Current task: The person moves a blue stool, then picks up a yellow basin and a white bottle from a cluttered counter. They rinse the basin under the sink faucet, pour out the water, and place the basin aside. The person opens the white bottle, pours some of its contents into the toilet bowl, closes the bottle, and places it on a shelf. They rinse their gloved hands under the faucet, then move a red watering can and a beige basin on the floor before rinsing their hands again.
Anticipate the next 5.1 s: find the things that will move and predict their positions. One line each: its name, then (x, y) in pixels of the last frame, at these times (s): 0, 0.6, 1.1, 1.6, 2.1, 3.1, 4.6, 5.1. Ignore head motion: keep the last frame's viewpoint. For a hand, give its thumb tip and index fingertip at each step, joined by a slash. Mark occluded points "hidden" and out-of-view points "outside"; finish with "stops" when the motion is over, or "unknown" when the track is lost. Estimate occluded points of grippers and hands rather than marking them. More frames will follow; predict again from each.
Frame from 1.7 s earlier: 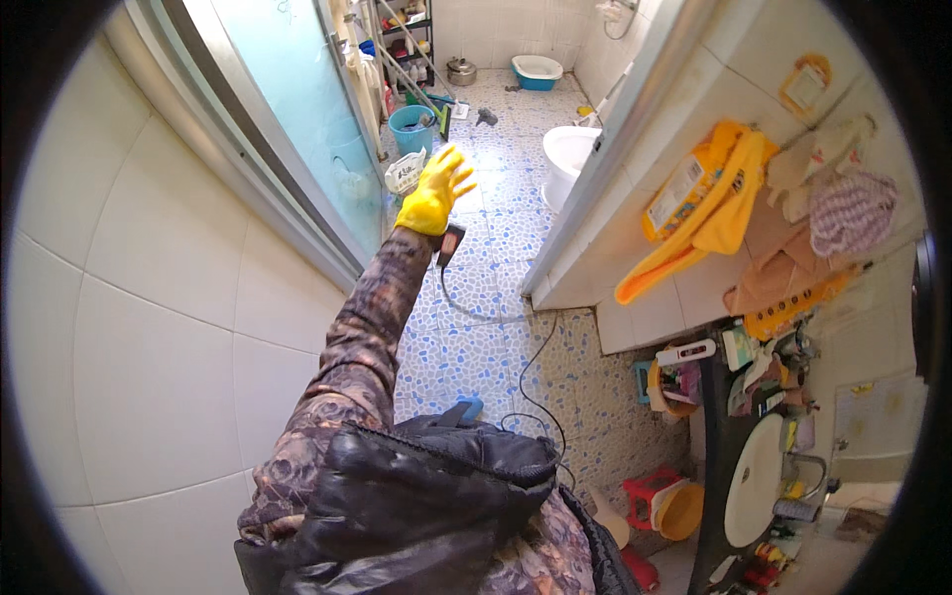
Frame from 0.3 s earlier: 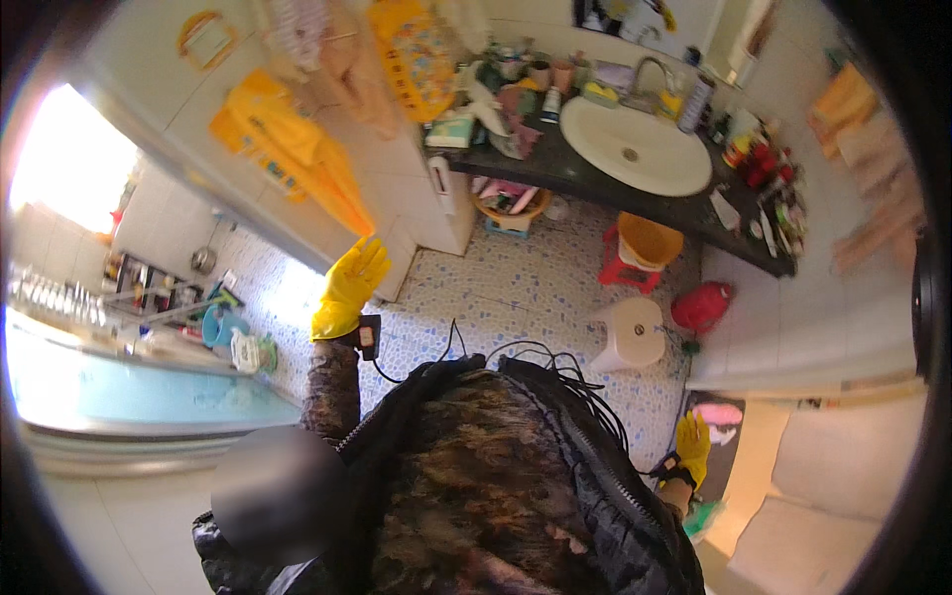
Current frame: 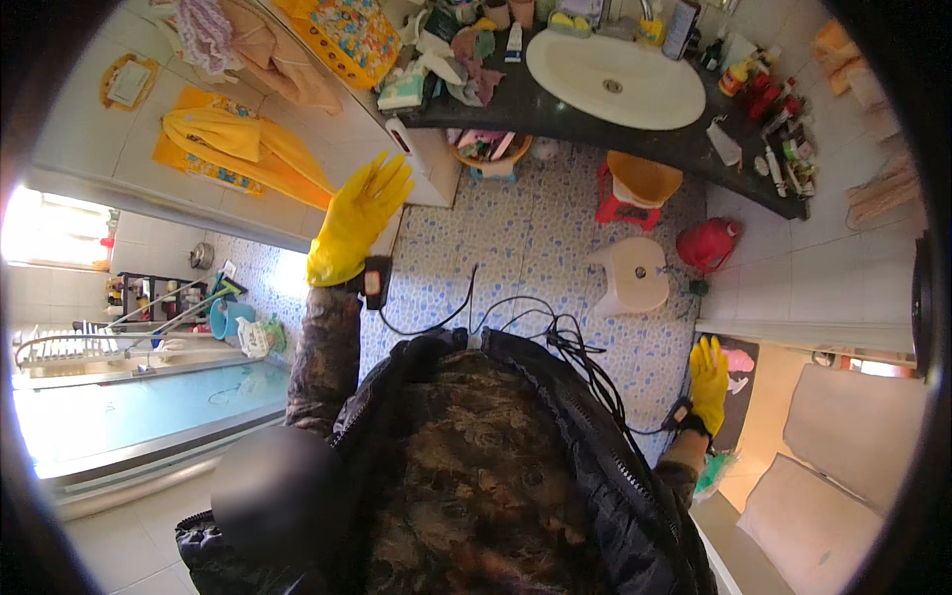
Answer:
yellow rubber glove: (355, 220) (535, 86) (612, 66) (626, 39) (634, 92) (605, 77) (604, 59) (592, 43)
yellow rubber glove: (708, 382) (742, 315) (725, 174) (716, 148) (682, 126) (659, 99) (676, 113) (706, 78)
left hand: (363, 172)/(387, 157) (544, 58)/(571, 50) (625, 41)/(650, 56) (640, 31)/(654, 32) (655, 84)/(663, 86) (631, 68)/(634, 61) (626, 54)/(637, 48) (622, 48)/(632, 45)
right hand: (723, 359)/(713, 342) (771, 277)/(748, 257) (746, 148)/(718, 137) (728, 121)/(702, 111) (693, 104)/(675, 93) (630, 85)/(626, 75) (650, 79)/(645, 79) (683, 54)/(674, 48)

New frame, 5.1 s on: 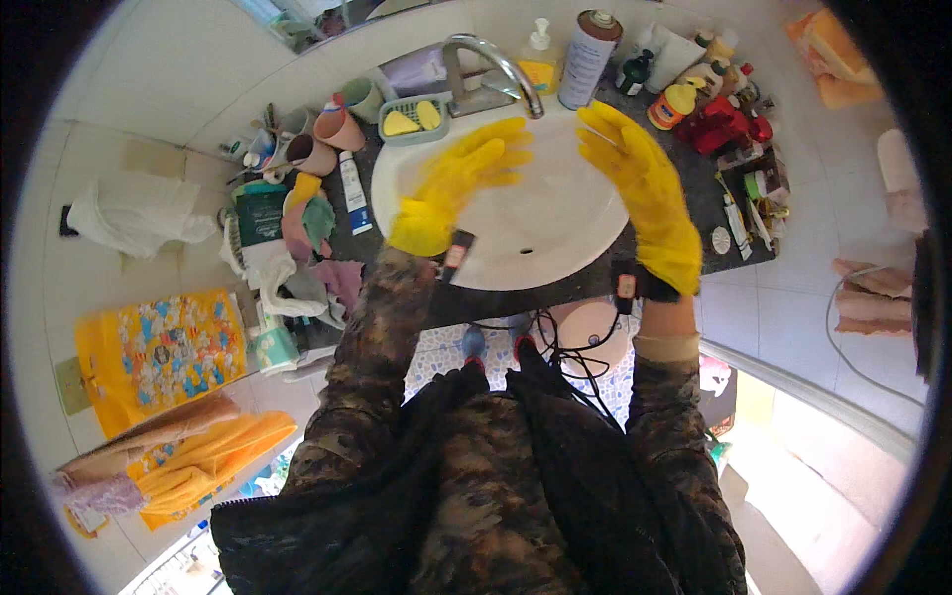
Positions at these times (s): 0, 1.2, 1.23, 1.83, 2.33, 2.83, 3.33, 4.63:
yellow rubber glove: (454, 178) (453, 276) (450, 279) (444, 271) (439, 251) (455, 226) (457, 250) (357, 274)
yellow rubber glove: (646, 190) (535, 238) (537, 236) (516, 252) (552, 229) (550, 217) (551, 198) (500, 276)
left hand: (501, 170)/(515, 147) (456, 242)/(479, 211) (450, 248)/(473, 215) (484, 249)/(490, 219) (477, 231)/(487, 196) (453, 195)/(480, 166) (466, 283)/(491, 251) (420, 201)/(417, 210)
right hand: (603, 156)/(585, 136) (482, 194)/(495, 190) (479, 194)/(491, 189) (454, 201)/(455, 203) (488, 183)/(484, 169) (494, 163)/(493, 155) (485, 164)/(485, 144) (435, 235)/(419, 216)

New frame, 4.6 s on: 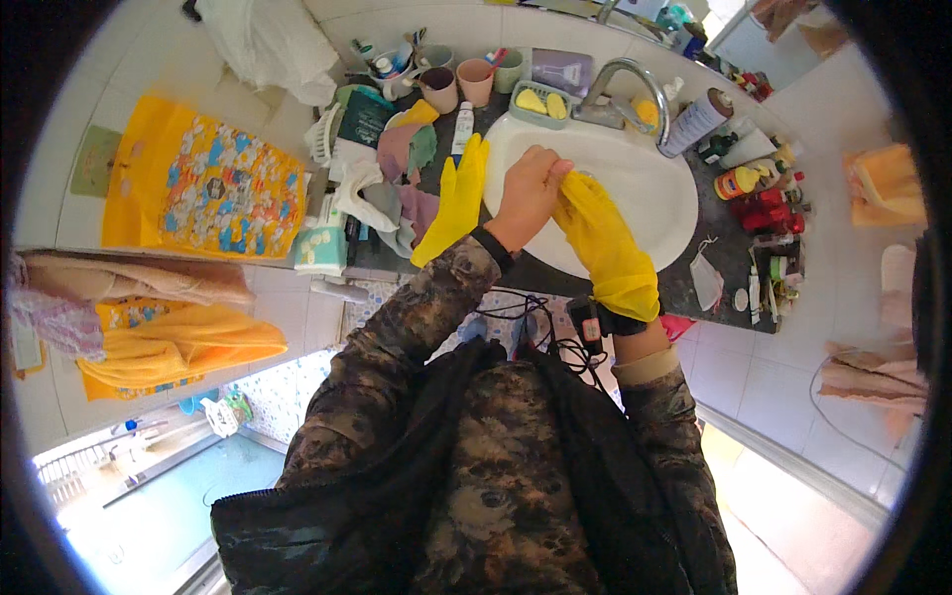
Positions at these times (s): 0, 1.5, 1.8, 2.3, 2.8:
yellow rubber glove: (607, 245) (607, 265) (598, 260) (595, 227) (419, 208)
left hand: (567, 161)/(556, 169) (585, 160)/(587, 169) (559, 148)/(562, 159) (558, 138)/(560, 140) (462, 158)/(465, 152)
right hand: (570, 192)/(561, 172) (596, 214)/(598, 181) (600, 225)/(598, 191) (573, 221)/(568, 190) (696, 302)/(680, 275)

